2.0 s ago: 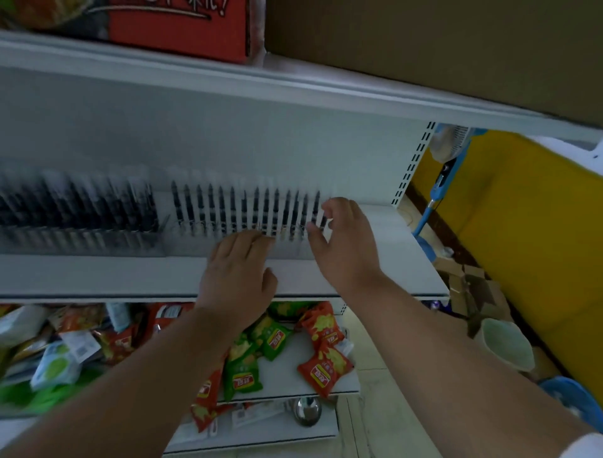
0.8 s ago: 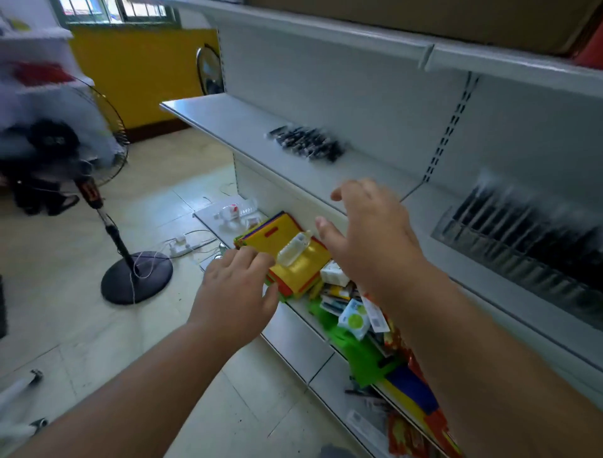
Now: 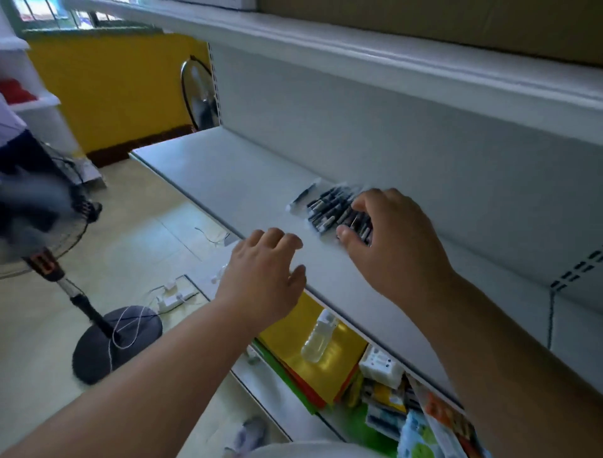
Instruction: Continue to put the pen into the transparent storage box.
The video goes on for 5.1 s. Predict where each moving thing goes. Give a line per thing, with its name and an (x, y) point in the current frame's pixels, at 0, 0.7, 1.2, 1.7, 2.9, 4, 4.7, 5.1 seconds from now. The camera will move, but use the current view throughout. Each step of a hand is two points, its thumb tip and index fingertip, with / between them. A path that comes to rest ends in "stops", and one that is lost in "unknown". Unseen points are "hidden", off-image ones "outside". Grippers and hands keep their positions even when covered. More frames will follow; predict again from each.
black pen with clear cap: hidden hidden hidden (305, 182) (314, 170) outside hidden hidden
black pen with clear cap: hidden (311, 187) (313, 190) (306, 200) (300, 182) outside hidden hidden
left hand: (302, 265)/(298, 243) (310, 195)/(305, 194) (305, 191)/(298, 188) (293, 193)/(284, 194) (293, 202)/(300, 200) outside unknown
right hand: (340, 226)/(356, 209) (327, 192)/(338, 187) (339, 191)/(350, 186) (335, 186)/(345, 182) (367, 225)/(376, 226) unknown

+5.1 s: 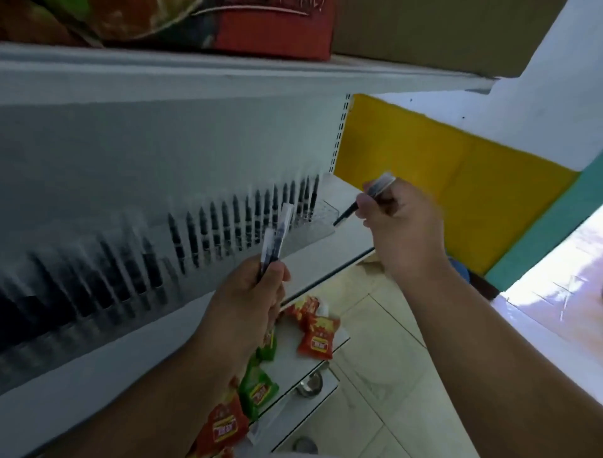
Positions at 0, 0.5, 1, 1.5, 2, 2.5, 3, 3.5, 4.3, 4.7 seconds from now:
black pen with clear cap: (363, 200) (326, 181) (319, 194) (321, 188) stops
black pen with clear cap: (281, 236) (295, 212) (299, 212) (294, 211) (192, 213) (186, 222) (177, 242) hidden hidden hidden
black pen with clear cap: (266, 255) (285, 229) (289, 228) (278, 231) (149, 300) (133, 319) (129, 317) (188, 268) (196, 232) hidden
left hand: (275, 265)/(284, 283) (295, 236)/(309, 247) (300, 234)/(313, 244) (288, 237)/(302, 246) (158, 303)/(180, 321) (140, 332)/(162, 345) (140, 328)/(164, 340) (197, 272)/(206, 287) (204, 308)/(191, 273) (205, 312)/(186, 273)
right hand: (362, 192)/(361, 193) (327, 170)/(336, 180) (319, 190)/(328, 193) (292, 202)/(300, 211) (188, 194)/(209, 204) (182, 198)/(204, 209) (167, 238)/(194, 233) (185, 237)/(192, 255) (190, 221)/(206, 227) (206, 244)/(216, 237)

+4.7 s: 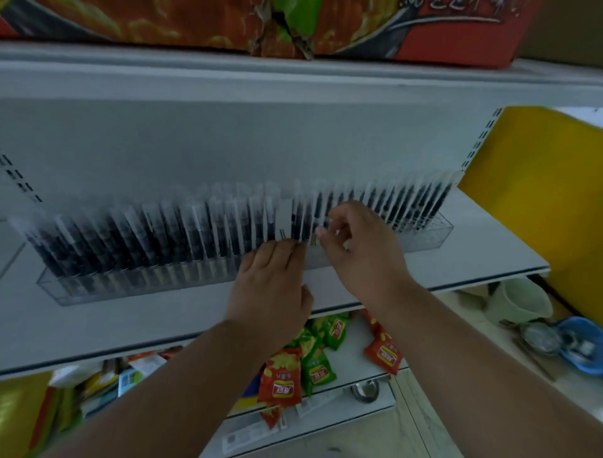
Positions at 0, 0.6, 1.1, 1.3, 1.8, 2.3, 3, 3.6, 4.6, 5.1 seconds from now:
left hand: (302, 286)/(295, 248) (228, 421)/(213, 386) outside unknown
right hand: (320, 228)/(329, 225) (259, 343)/(258, 302) outside unknown

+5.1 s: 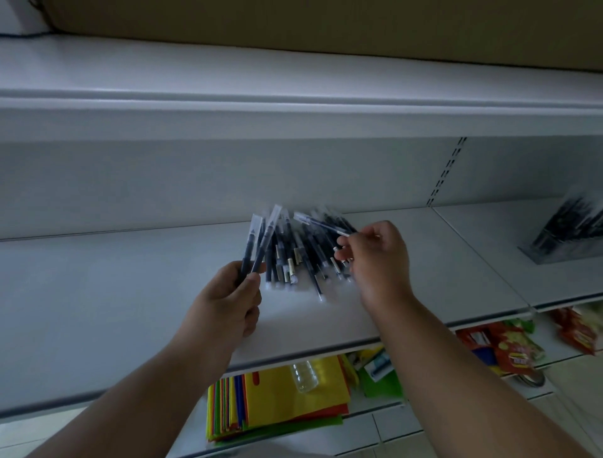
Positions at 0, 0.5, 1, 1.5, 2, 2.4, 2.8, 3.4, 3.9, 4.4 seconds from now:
black pen with clear cap: (328, 227) (501, 232) outside outside outside outside outside hidden hidden hidden
black pen with clear cap: (266, 243) (380, 245) (588, 278) outside outside outside outside outside outside outside
black pen with clear cap: (249, 251) (367, 246) (577, 276) outside outside outside outside outside outside outside
left hand: (252, 278)/(266, 270) (368, 274)/(386, 272) (577, 299)/(601, 311) outside outside outside outside outside outside outside
right hand: (355, 240)/(358, 239) (472, 264)/(491, 260) outside outside outside outside outside outside outside outside

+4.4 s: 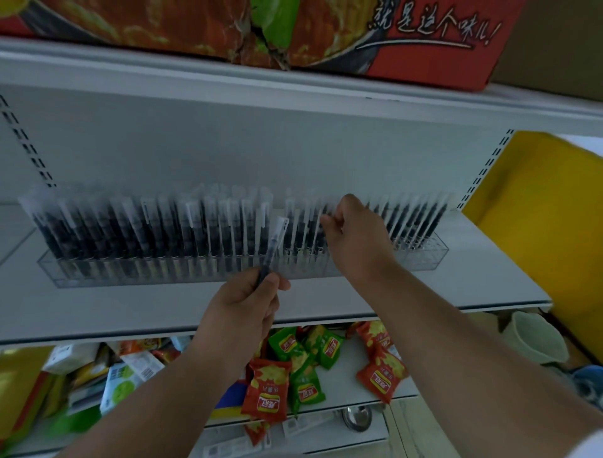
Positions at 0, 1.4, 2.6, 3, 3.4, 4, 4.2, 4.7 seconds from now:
black pen with clear cap: (270, 251) (334, 233) hidden hidden hidden hidden hidden hidden
left hand: (267, 277)/(285, 290) (313, 282)/(307, 258) outside outside outside outside outside outside
right hand: (326, 213)/(339, 224) (333, 222)/(344, 236) outside outside outside outside outside outside

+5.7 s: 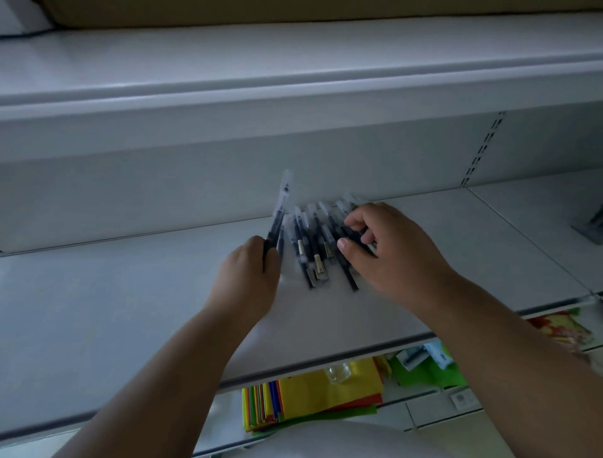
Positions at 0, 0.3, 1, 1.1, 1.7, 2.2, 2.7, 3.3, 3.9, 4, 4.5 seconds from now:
black pen with clear cap: hidden (343, 261) (342, 245) (357, 237) outside outside outside outside outside hidden hidden
black pen with clear cap: (278, 217) (288, 219) (291, 237) (307, 243) (530, 255) outside outside outside outside outside outside
black pen with clear cap: hidden (265, 230) (272, 250) (287, 254) (512, 263) outside outside outside outside outside outside
left hand: (269, 246)/(266, 262) (271, 268)/(289, 261) (280, 287)/(296, 279) (296, 290)/(312, 273) (514, 296)/(541, 300) outside outside outside outside outside outside
right hand: (341, 241)/(347, 226) (349, 264)/(362, 259) (360, 268)/(367, 274) (367, 267)/(376, 273) outside outside outside outside outside outside outside

